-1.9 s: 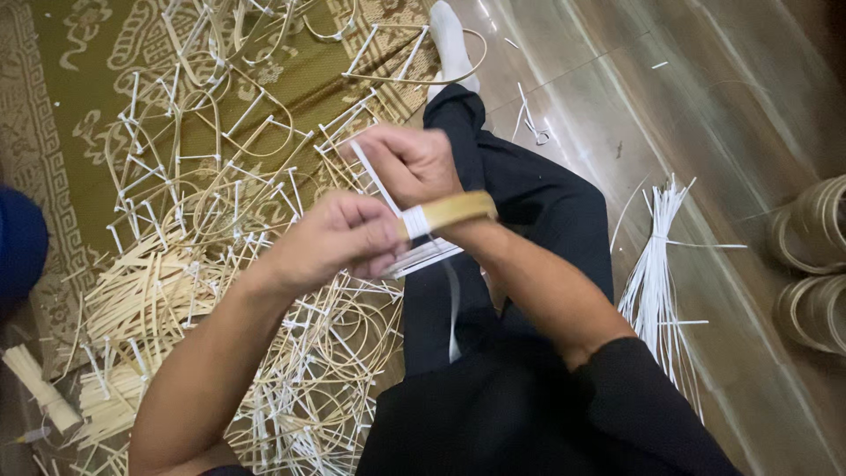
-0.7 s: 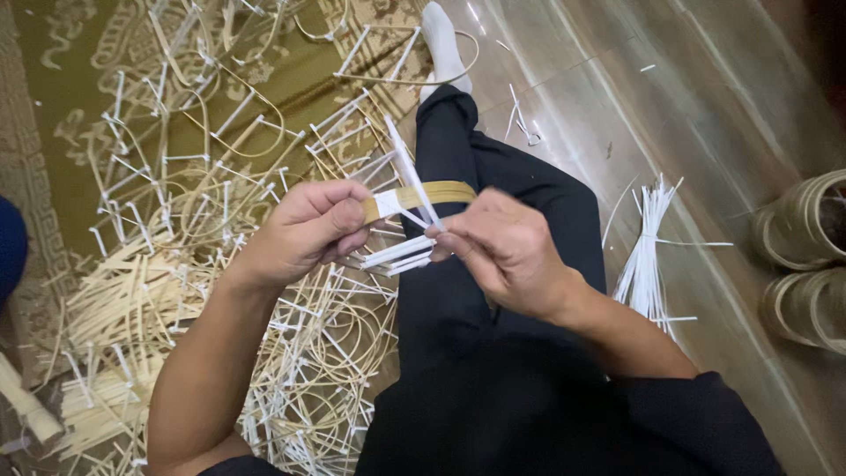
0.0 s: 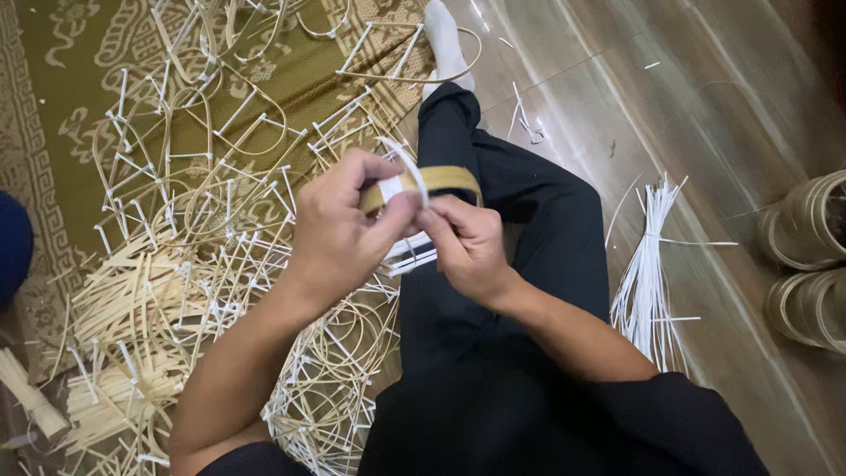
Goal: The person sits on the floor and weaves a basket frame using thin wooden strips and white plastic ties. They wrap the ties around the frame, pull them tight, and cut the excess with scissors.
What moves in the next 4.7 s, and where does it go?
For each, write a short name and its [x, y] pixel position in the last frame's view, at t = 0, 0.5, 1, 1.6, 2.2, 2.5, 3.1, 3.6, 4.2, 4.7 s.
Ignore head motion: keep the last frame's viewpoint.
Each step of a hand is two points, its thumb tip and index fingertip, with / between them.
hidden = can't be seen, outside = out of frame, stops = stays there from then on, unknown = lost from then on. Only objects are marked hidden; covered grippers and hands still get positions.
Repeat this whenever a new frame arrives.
bamboo arch frame with white crossbars: [410, 201] [431, 214] [437, 232] [419, 226] [428, 219] [413, 195] [427, 215] [420, 198] stops
long white plastic strip: [415, 172] [496, 184] [425, 164] [428, 175] [419, 160] [435, 196] [441, 254] [397, 242] [412, 194] [427, 189]
left hand: [409, 193]/[391, 175] [432, 222]/[414, 201] [446, 243]/[416, 209] [433, 236]/[407, 194] [438, 218]/[427, 193] [415, 193]/[400, 169] [400, 203]/[400, 221] [389, 183]/[392, 201] [396, 197]/[398, 189] [401, 212]/[395, 191]
right hand: [423, 215]/[410, 213] [517, 160]/[513, 121] [427, 200]/[400, 151] [435, 210]/[436, 141] [434, 192]/[449, 117] [427, 241]/[441, 209] [428, 317]/[421, 297] [377, 303]/[374, 297] [396, 232]/[392, 225] [385, 242]/[378, 235]

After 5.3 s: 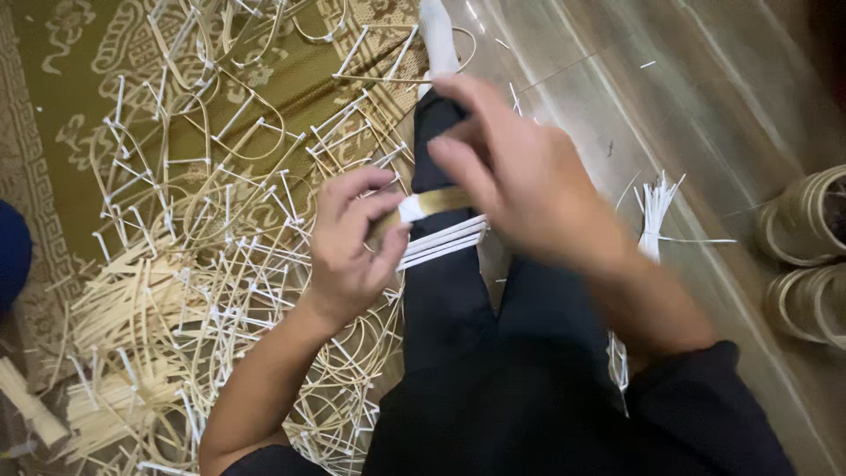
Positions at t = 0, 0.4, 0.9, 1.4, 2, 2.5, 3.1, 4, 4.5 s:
bamboo arch frame with white crossbars: [423, 217] [433, 233] [431, 232] [418, 216] [444, 215] [435, 214] [424, 201] [452, 218] [450, 220]
long white plastic strip: [411, 209] [425, 233] [393, 173] [415, 164] [510, 308] [557, 290] [522, 244] [478, 138] [420, 116]
left hand: [403, 220]/[394, 195] [419, 245]/[411, 220] [420, 242]/[405, 218] [400, 222]/[388, 202] [439, 215]/[426, 197] [432, 216]/[419, 194] [420, 199]/[405, 179] [442, 227]/[432, 208] [441, 229]/[428, 209]
right hand: [439, 174]/[434, 131] [401, 220]/[356, 188] [391, 184]/[375, 132] [448, 260]/[461, 209] [599, 133]/[590, 82] [471, 240]/[459, 170] [589, 286]/[581, 278] [466, 138]/[474, 106] [449, 156]/[449, 102]

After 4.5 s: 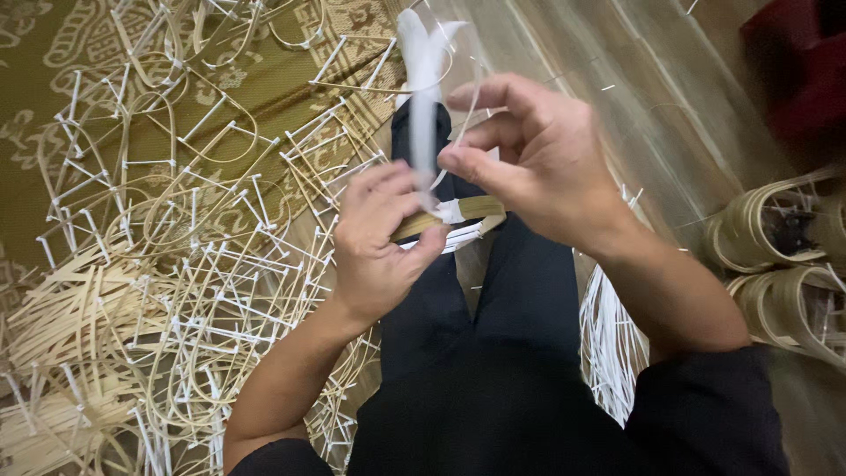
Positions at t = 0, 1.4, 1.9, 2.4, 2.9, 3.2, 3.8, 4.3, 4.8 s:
bamboo arch frame with white crossbars: [449, 217] [441, 214] [443, 211] [441, 220] [443, 217] [445, 217] [443, 224] [443, 224] [442, 234]
long white plastic strip: [430, 112] [506, 196] [481, 228] [579, 197] [587, 229] [583, 190] [578, 198] [576, 222] [566, 311]
right hand: [456, 153]/[458, 101] [474, 225]/[496, 180] [465, 233]/[489, 203] [466, 230]/[492, 190] [464, 234]/[490, 213] [465, 232]/[497, 195] [462, 231]/[490, 196] [457, 242]/[480, 211] [465, 214]/[459, 161]

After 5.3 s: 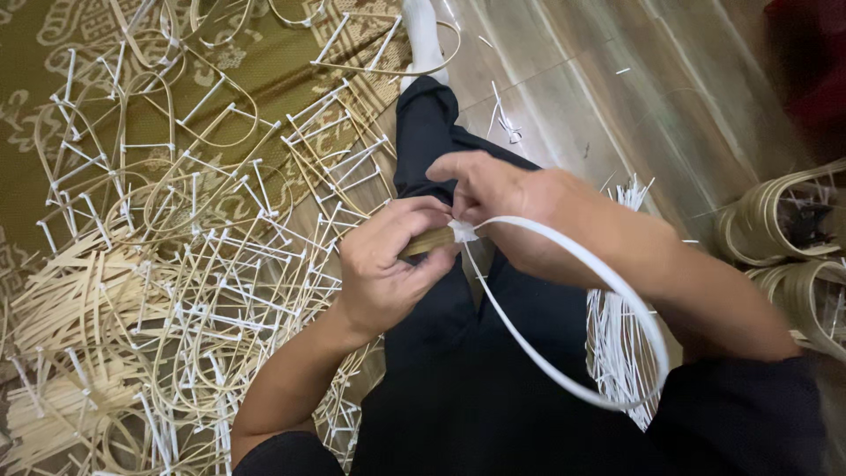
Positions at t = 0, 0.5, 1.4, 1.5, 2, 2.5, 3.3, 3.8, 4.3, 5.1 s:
bamboo arch frame with white crossbars: [452, 235] [447, 224] [436, 229] [437, 230] [439, 241] [458, 252] [460, 250] [435, 223] [450, 225] [438, 222]
long white plastic strip: [621, 291] [534, 325] [546, 227] [568, 217] [547, 351] [447, 194] [475, 165] [529, 294] [539, 223] [458, 273]
left hand: [456, 245]/[444, 221] [436, 237]/[425, 213] [440, 237]/[431, 210] [439, 238]/[430, 211] [448, 246]/[440, 225] [441, 262]/[441, 245] [447, 259]/[446, 240] [410, 224]/[421, 205] [430, 241]/[436, 211] [438, 226]/[424, 200]
right hand: [474, 225]/[444, 173] [496, 168]/[499, 121] [460, 237]/[471, 192] [467, 239]/[474, 176] [475, 179]/[476, 143] [500, 172]/[489, 150] [550, 127]/[607, 47] [548, 318]/[534, 279] [469, 256]/[468, 244] [527, 225]/[519, 167]

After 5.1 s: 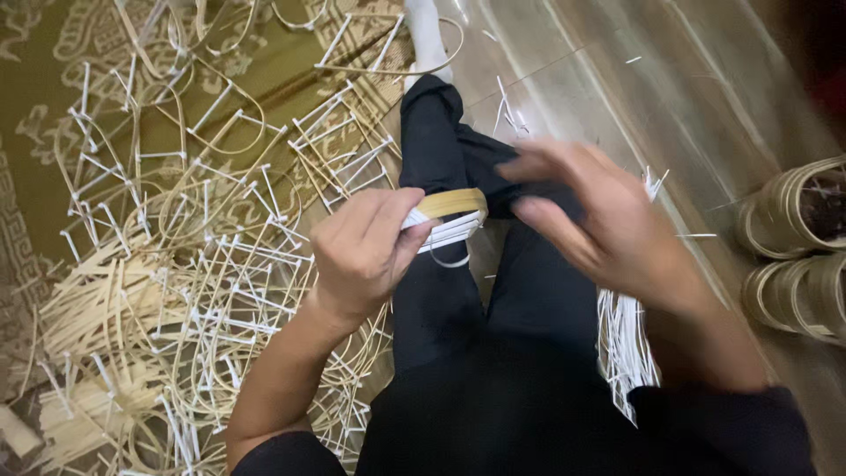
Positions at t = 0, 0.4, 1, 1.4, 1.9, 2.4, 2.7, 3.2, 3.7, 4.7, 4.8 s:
bamboo arch frame with white crossbars: [431, 214] [438, 225] [420, 229] [441, 215] [433, 221] [392, 187] [384, 191] [381, 174] [367, 199] [374, 209] [373, 209]
long white plastic strip: [452, 264] [452, 250] [433, 126] [430, 130] [290, 227] [230, 323] [322, 246] [332, 336] [242, 276] [283, 267] [336, 284]
left hand: [432, 218]/[416, 192] [438, 225]/[422, 198] [438, 225]/[419, 202] [426, 228]/[425, 200] [427, 234]/[425, 230] [321, 287]/[314, 280] [349, 311]/[349, 307] [400, 395]/[396, 394] [369, 240]/[366, 238] [354, 218]/[343, 224] [354, 218]/[344, 221]
right hand: [519, 214]/[510, 156] [436, 188]/[413, 160] [419, 194]/[410, 174] [417, 279]/[410, 270] [447, 225]/[454, 157] [405, 175]/[401, 121] [395, 178]/[391, 124] [392, 155]/[394, 111] [394, 192]/[369, 188] [377, 213]/[356, 187] [378, 213]/[355, 185]

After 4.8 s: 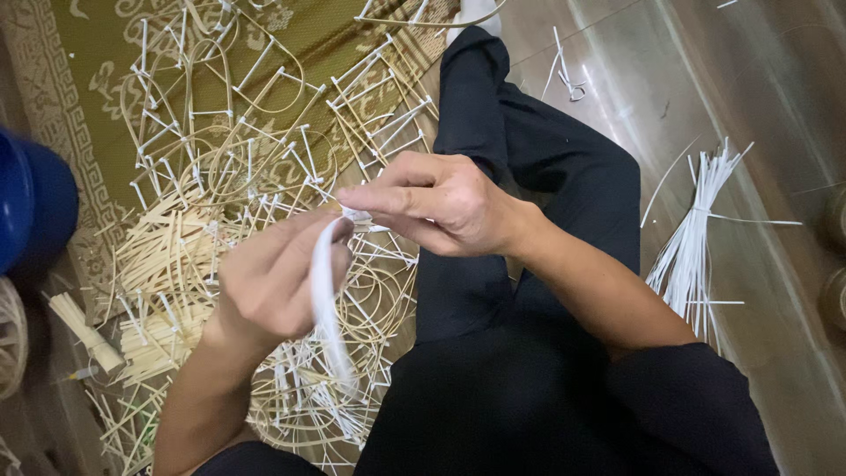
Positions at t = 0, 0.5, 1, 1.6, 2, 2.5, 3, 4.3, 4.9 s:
bamboo arch frame with white crossbars: [370, 218] [367, 218] [360, 223] [363, 230] [362, 226] [362, 233] [359, 236] stops
long white plastic strip: [325, 304] [327, 317] [337, 339] [365, 337] [365, 336] [384, 351] [407, 354] [433, 342] [445, 328]
left hand: [348, 229]/[336, 234] [363, 241]/[344, 239] [360, 243]/[340, 243] [349, 258]/[341, 244] [359, 257]/[343, 250] [346, 258]/[340, 252] [354, 253]/[334, 261] [347, 249]/[336, 251] [345, 253]/[336, 251]
right hand: [380, 218]/[346, 197] [367, 228]/[352, 186] [363, 235]/[347, 203] [366, 242]/[352, 209] [364, 245]/[351, 209] [370, 248]/[357, 211] [368, 252]/[354, 213] [371, 245]/[361, 214] [365, 250]/[354, 221]

